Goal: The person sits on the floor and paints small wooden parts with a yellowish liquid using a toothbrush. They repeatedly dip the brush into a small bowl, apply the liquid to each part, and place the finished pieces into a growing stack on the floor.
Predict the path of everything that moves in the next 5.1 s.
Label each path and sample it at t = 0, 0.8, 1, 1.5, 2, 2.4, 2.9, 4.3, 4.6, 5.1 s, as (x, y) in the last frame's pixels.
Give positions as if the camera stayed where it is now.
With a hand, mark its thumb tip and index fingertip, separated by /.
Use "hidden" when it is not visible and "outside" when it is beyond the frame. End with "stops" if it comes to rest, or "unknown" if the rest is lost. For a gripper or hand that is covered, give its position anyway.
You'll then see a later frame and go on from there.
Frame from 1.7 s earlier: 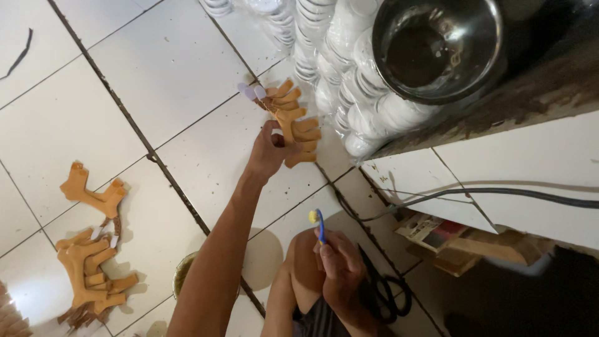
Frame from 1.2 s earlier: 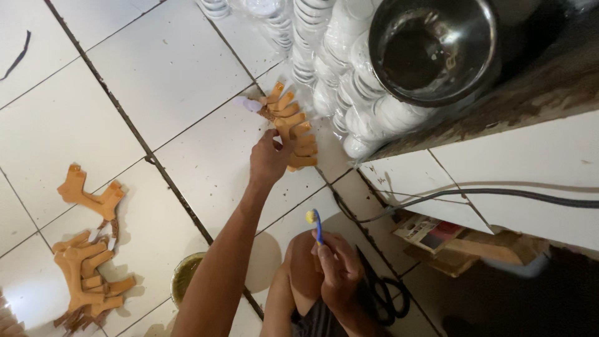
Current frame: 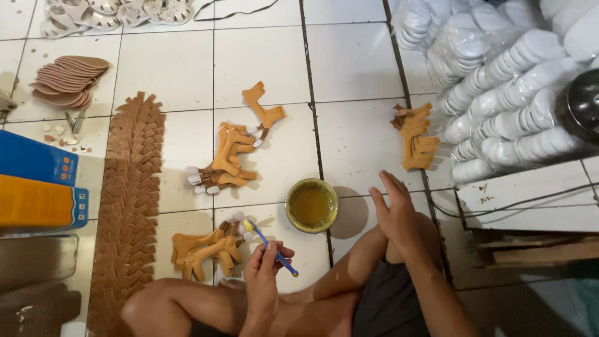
blue toothbrush with yellow head: (271, 247) (261, 254) (258, 257) (252, 251) (290, 232) (296, 240) (299, 266) (273, 290) (269, 310) (303, 246)
bunch of tan branched pieces with white tips: (212, 253) (212, 253) (212, 253) (212, 253) (212, 245) (215, 241) (217, 242) (232, 284) (250, 279) (193, 237)
left hand: (270, 246)/(280, 245) (261, 253)/(271, 253) (260, 256)/(269, 255) (251, 251)/(261, 245) (193, 245)/(188, 232) (185, 256)/(180, 241) (203, 271)/(200, 260) (194, 319)/(196, 307) (216, 312)/(217, 298) (153, 271)/(159, 265)
right hand: (373, 189)/(382, 172) (288, 222)/(292, 195) (303, 245)/(308, 218) (292, 215)/(297, 194) (294, 252)/(287, 242) (298, 257)/(291, 250) (307, 285)/(302, 271) (284, 312)/(279, 291) (283, 329)/(275, 308) (312, 268)/(309, 254)

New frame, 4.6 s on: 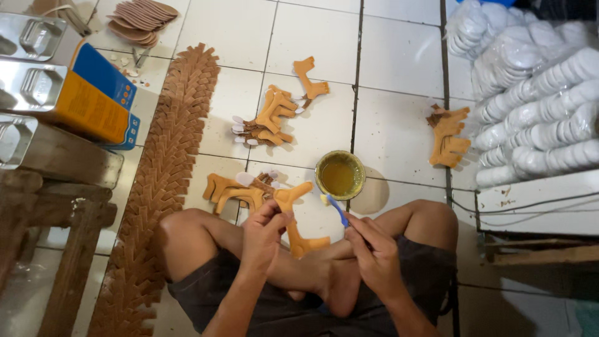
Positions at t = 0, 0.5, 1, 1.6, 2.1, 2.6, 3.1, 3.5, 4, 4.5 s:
blue toothbrush with yellow head: (341, 213) (357, 191) (361, 184) (371, 181) (354, 193) (361, 206) (352, 207) (350, 205) (347, 180) (362, 209)
bunch of tan branched pieces with white tips: (291, 221) (246, 176) (253, 191) (250, 174) (291, 199) (303, 211) (296, 208) (281, 216) (247, 232) (296, 245)
left hand: (288, 213)/(290, 204) (235, 175)/(238, 174) (256, 189)/(257, 183) (251, 178)/(263, 185) (282, 200)/(279, 181) (298, 208)/(298, 198) (282, 202)/(282, 190) (262, 209)/(249, 190) (238, 216)/(232, 197) (296, 221)/(296, 201)
right hand: (350, 231)/(346, 213) (362, 210)/(359, 200) (366, 199)/(361, 191) (373, 192)/(366, 192) (346, 206)/(339, 200) (340, 217)/(344, 216) (337, 220)/(340, 223) (358, 209)/(345, 199) (359, 189)/(357, 184) (376, 229)/(375, 223)

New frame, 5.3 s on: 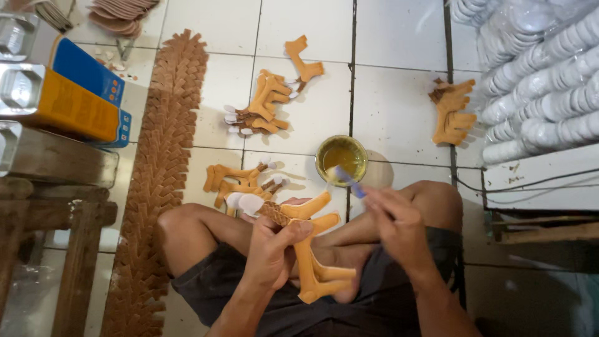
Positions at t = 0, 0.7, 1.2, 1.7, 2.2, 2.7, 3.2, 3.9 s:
blue toothbrush with yellow head: (354, 185) (354, 201) (365, 209) (350, 202) (341, 210) (334, 211) (333, 220) (354, 169)
bunch of tan branched pieces with white tips: (305, 245) (303, 236) (300, 220) (269, 207) (282, 221) (272, 224) (276, 228) (215, 215)
left hand: (305, 224)/(307, 201) (298, 213)/(296, 187) (284, 201)/(280, 179) (301, 229)/(298, 212) (307, 235)/(307, 218) (299, 237)/(299, 212) (302, 245)/(305, 219) (244, 217)/(239, 195)
right hand: (373, 203)/(366, 189) (371, 218)/(366, 204) (361, 231)/(354, 215) (361, 220)/(354, 202) (332, 230)/(331, 225) (347, 227)/(338, 210) (352, 232)/(344, 220) (372, 181)/(371, 175)

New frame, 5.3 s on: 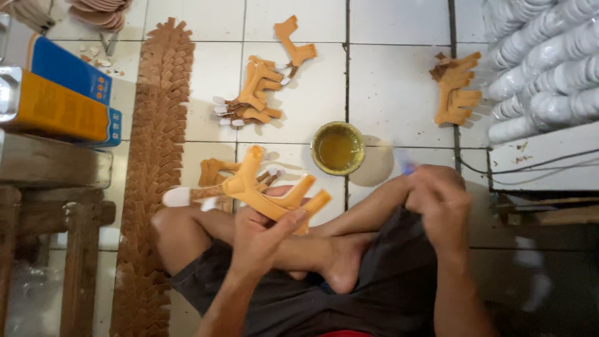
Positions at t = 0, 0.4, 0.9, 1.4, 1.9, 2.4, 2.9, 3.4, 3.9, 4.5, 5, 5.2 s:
blue toothbrush with yellow head: (406, 167) (396, 201) (388, 185) (407, 185) (523, 168) (495, 149) (457, 132) (504, 145) (491, 139) stops
bunch of tan branched pieces with white tips: (265, 201) (318, 177) (325, 179) (350, 172) (400, 123) (442, 74) (415, 102) (397, 119) (442, 77) (448, 82) stops
left hand: (298, 213)/(296, 191) (350, 185)/(350, 174) (357, 183)/(359, 178) (355, 173)/(361, 157) (403, 122)/(400, 106) (443, 72)/(448, 63) (417, 102)/(425, 92) (399, 118)/(397, 113) (442, 67)/(444, 68) (446, 71)/(448, 71) (448, 73)/(448, 73) (446, 69)/(446, 68)
right hand: (416, 178)/(412, 170) (380, 204)/(377, 191) (361, 193)/(364, 195) (381, 191)/(382, 192) (504, 171)/(511, 159) (484, 155)/(491, 144) (463, 142)/(463, 133) (500, 151)/(493, 138) (491, 150)/(485, 140) stops

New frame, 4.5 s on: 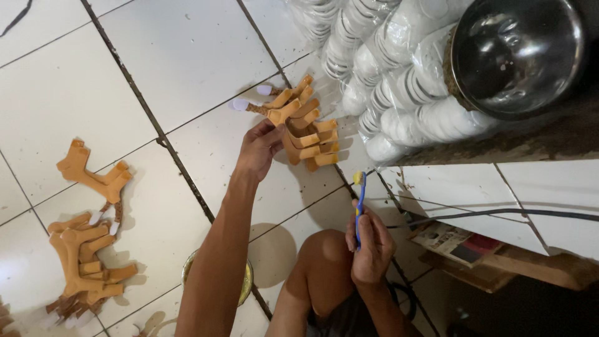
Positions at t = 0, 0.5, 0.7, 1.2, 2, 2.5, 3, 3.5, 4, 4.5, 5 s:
blue toothbrush with yellow head: (360, 203) (361, 202) (360, 202) (359, 201) (359, 199) (359, 199) (352, 199) (323, 223) (272, 290) outside outside
bunch of tan branched pieces with white tips: outside outside outside outside outside outside outside (177, 319) (165, 312) (158, 315) outside
left hand: (281, 126)/(285, 123) (284, 129)/(286, 125) (280, 125)/(282, 119) (285, 122)/(287, 116) (285, 123)/(281, 118) (290, 137)/(286, 128) (217, 211)/(208, 193) outside outside outside outside
right hand: (365, 217)/(355, 202) (367, 216)/(354, 202) (367, 214)/(354, 201) (368, 212)/(353, 201) (367, 212)/(353, 201) (365, 212)/(351, 202) (360, 214)/(351, 215) (332, 243)/(323, 231) (287, 310)/(277, 293) outside outside

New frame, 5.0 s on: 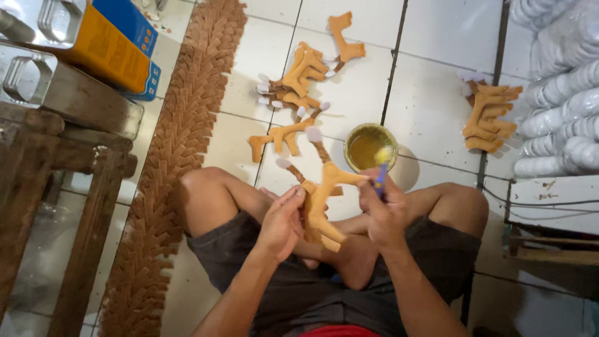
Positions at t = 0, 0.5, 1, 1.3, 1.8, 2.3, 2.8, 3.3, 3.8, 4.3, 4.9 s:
blue toothbrush with yellow head: (381, 175) (364, 177) (377, 198) (380, 193) (401, 159) (388, 143) (367, 149) (424, 180) (391, 181) (378, 188) (376, 178)
small yellow-green bowl: (370, 149) (370, 149) (370, 149) (370, 149) (370, 149) (349, 143) stops
bunch of tan branched pieces with white tips: (320, 206) (326, 208) (323, 190) (330, 195) (303, 191) (271, 199) (286, 186) (348, 179) (339, 179) (341, 224) (341, 240)
left hand: (299, 187)/(315, 189) (323, 188)/(331, 179) (303, 175)/(311, 167) (306, 176)/(313, 169) (283, 187)/(279, 171) (257, 194)/(258, 179) (275, 190)/(272, 171) (325, 170)/(316, 146) (315, 164)/(312, 148) (332, 205)/(329, 177) (338, 217)/(338, 189)
right hand: (362, 184)/(361, 178) (351, 191)/(353, 188) (359, 210)/(358, 208) (361, 206)/(361, 198) (391, 169)/(391, 181) (380, 148)/(383, 140) (385, 165)/(382, 157) (408, 198)/(404, 186) (371, 194)/(371, 197) (395, 207)/(393, 189) (396, 199)/(393, 183)

